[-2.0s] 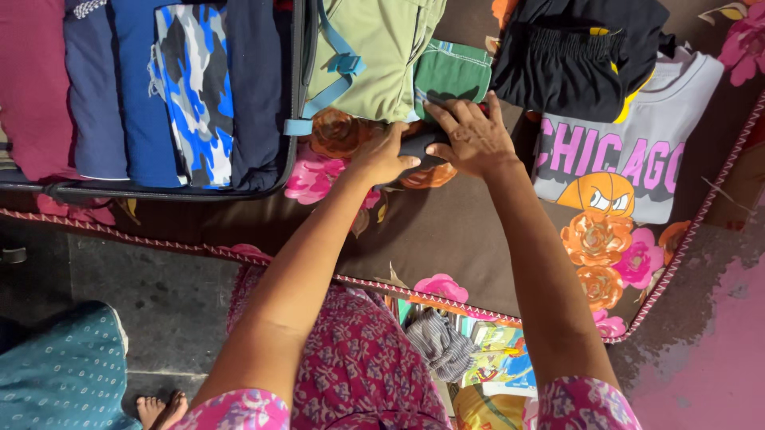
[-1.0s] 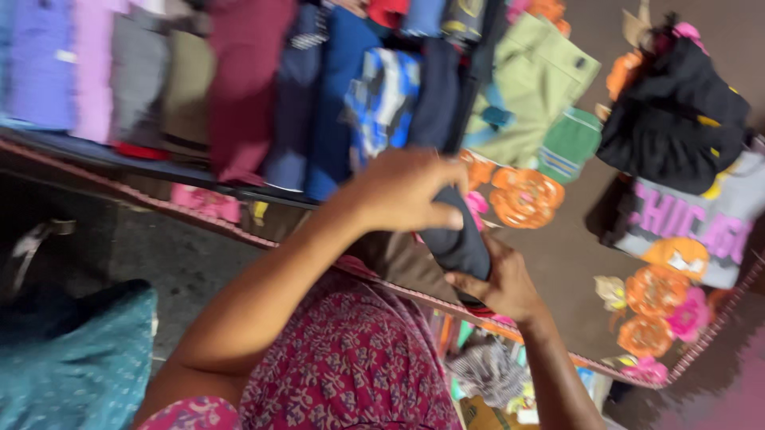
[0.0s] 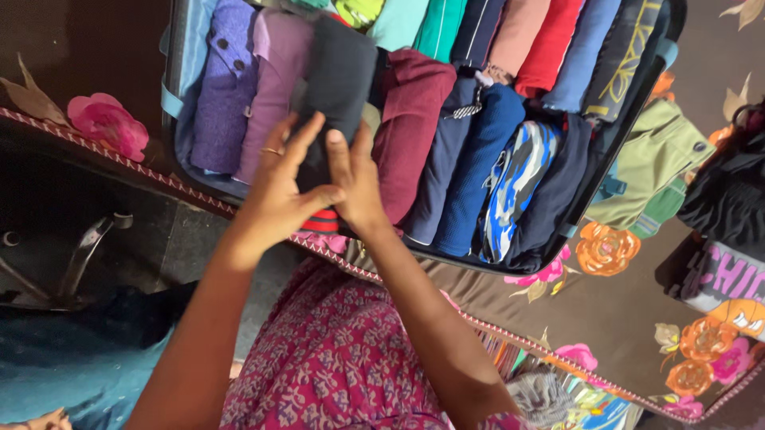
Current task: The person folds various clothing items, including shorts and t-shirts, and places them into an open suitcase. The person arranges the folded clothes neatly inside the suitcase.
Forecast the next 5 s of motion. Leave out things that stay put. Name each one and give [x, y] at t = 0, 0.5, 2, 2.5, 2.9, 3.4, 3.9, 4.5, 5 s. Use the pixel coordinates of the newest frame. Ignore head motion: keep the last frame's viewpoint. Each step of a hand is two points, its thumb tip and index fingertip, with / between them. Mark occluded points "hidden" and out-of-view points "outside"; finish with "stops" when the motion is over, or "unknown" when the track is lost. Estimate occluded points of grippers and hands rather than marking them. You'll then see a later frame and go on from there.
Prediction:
dark gray garment with red stripes: [331, 119] [325, 114] [319, 115] [322, 113] [311, 113] [315, 123] stops
small green shorts: [660, 208] [660, 208] [660, 208] [660, 208] [660, 208] [660, 208] [648, 215] [668, 252] [653, 258]
left hand: [346, 195]/[319, 119] [345, 186]/[316, 123] [336, 159]/[331, 108] [343, 160]/[333, 104] [364, 166]/[331, 99] [583, 255]/[608, 192] [609, 292]/[636, 252] [639, 271]/[644, 260] [633, 265]/[633, 261]
right hand: [337, 131]/[352, 112] [310, 103]/[343, 44] [311, 183]/[336, 141] [311, 179]/[338, 135] [393, 226]/[421, 183] [679, 269]/[700, 265] [647, 230]/[670, 231] [653, 267]/[662, 253] [645, 287]/[653, 273]

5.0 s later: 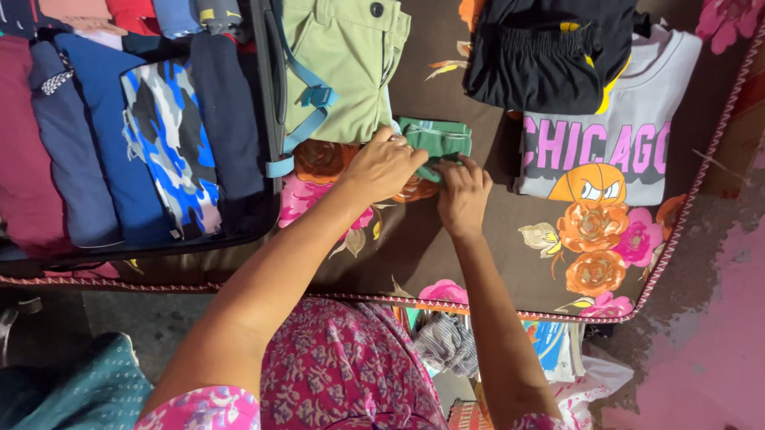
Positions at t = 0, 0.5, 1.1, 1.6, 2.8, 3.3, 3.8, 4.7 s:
small green shorts: [433, 146] [427, 151] [405, 192] [40, 114] outside outside outside outside
left hand: [408, 163]/[411, 159] [405, 153]/[402, 132] [394, 196]/[384, 173] [45, 146]/[54, 121] outside outside outside [310, 182]/[285, 103]
right hand: [440, 182]/[436, 163] [434, 164]/[456, 109] [404, 202]/[406, 175] [57, 158]/outside outside outside [144, 148]/[136, 137] [350, 171]/[350, 165]

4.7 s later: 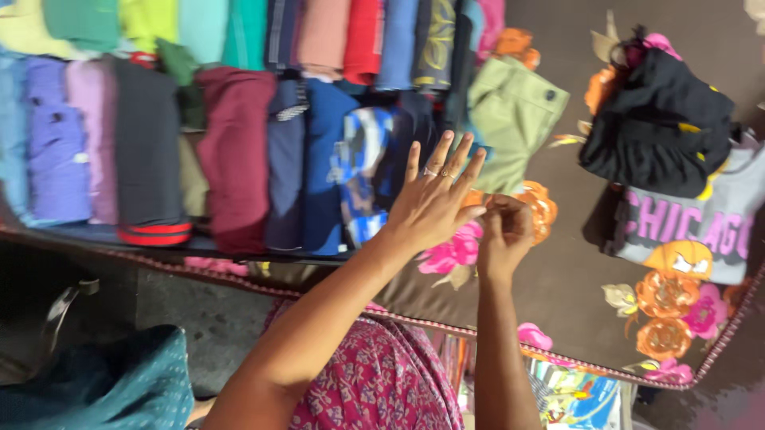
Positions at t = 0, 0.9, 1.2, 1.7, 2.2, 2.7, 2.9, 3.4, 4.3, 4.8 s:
black outfit with yellow details: [660, 122] [651, 119] [646, 128] [650, 130] [664, 140] [560, 194] [549, 202] [551, 196] [558, 188] [557, 187]
left hand: [475, 212]/[477, 152] [489, 185]/[502, 145] [577, 212]/[592, 172] [622, 162]/[616, 155] [628, 167]/[607, 157] [531, 232]/[536, 213] [509, 247]/[526, 227] [508, 244]/[527, 231] [538, 198]/[540, 192] [553, 204]/[555, 193]
right hand: [494, 207]/[497, 203] [669, 151]/[730, 139] [687, 155]/[712, 150] [672, 171]/[694, 179] [715, 186]/[706, 179] [571, 250]/[578, 244] [556, 262]/[584, 255] [539, 264]/[545, 239] [571, 222]/[582, 215] [561, 227]/[567, 206]

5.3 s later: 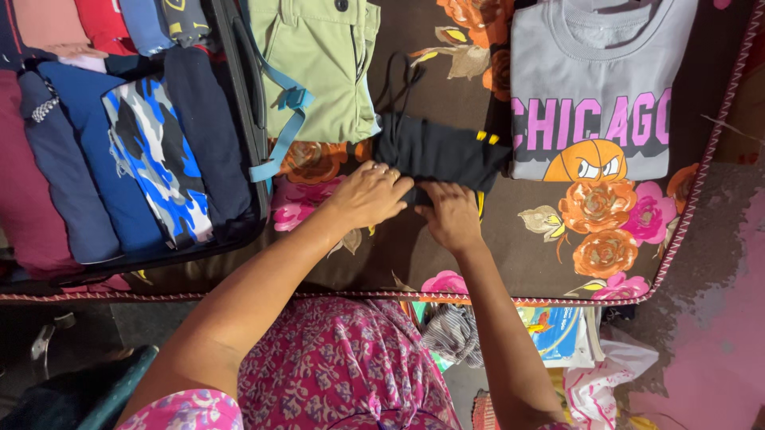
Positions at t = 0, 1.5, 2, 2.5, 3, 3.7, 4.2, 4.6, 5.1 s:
black outfit with yellow details: [438, 161] [438, 150] [438, 168] [364, 282] outside outside outside outside outside
left hand: [403, 205]/[405, 181] [432, 159]/[427, 124] [423, 182]/[406, 143] [353, 285]/[349, 258] outside outside outside outside outside
right hand: [416, 208]/[421, 184] [441, 162]/[450, 127] [430, 200]/[456, 153] [367, 305]/[388, 270] [76, 260]/[110, 218] outside outside outside outside

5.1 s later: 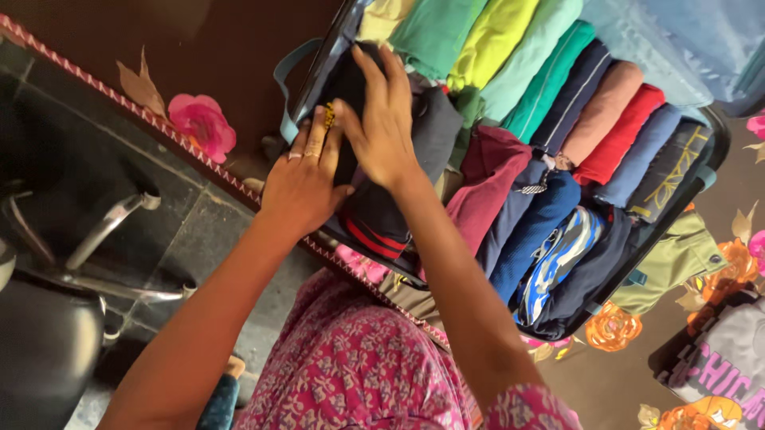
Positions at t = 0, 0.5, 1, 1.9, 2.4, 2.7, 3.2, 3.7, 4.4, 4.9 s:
gray Chicago t-shirt: [727, 365] [727, 365] [727, 365] [727, 365] [727, 365] [727, 365] [727, 365] [727, 365] [730, 377] [703, 364]
left hand: [352, 191]/[335, 120] [399, 129]/[399, 68] [400, 128]/[401, 67] [502, 164]/[494, 134] [525, 167]/[522, 132] [524, 159]/[523, 126] [492, 266]/[512, 213] [485, 265]/[505, 217] [648, 391]/[674, 366] [661, 385]/[659, 362]
right hand: [341, 109]/[364, 56] [519, 244]/[560, 231] [464, 198]/[500, 165] [405, 256]/[425, 221] [401, 257]/[418, 222] [402, 267]/[413, 232] [529, 233]/[555, 209] [525, 206]/[553, 179] [727, 413]/[750, 429] [723, 414]/[712, 398]

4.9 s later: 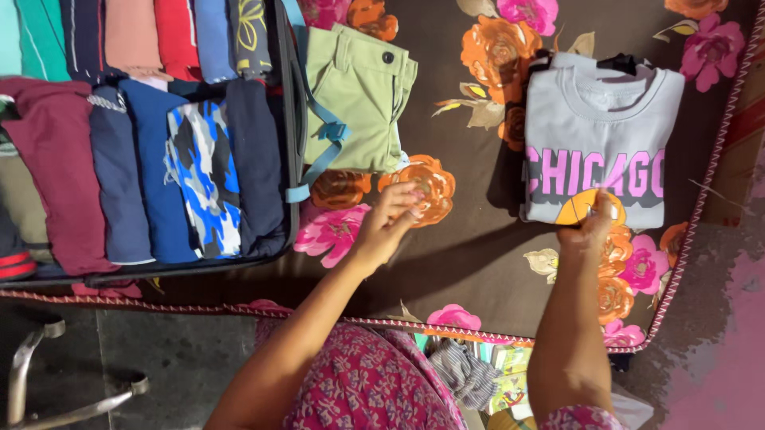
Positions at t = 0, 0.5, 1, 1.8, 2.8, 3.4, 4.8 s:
gray Chicago t-shirt: [600, 148] [481, 108] [476, 106] [663, 62] [484, 111] [491, 112] [497, 67]
left hand: [417, 210]/[415, 186] [436, 196]/[415, 166] [429, 179]/[408, 167] [458, 182]/[436, 135] [445, 145]/[444, 132] [457, 146]/[465, 118] [473, 96]/[472, 50]
right hand: [607, 188]/[592, 178] [496, 166]/[495, 161] [530, 147]/[539, 142] [615, 102]/[650, 86] [499, 170]/[502, 163] [472, 180]/[488, 141] [511, 114]/[529, 70]

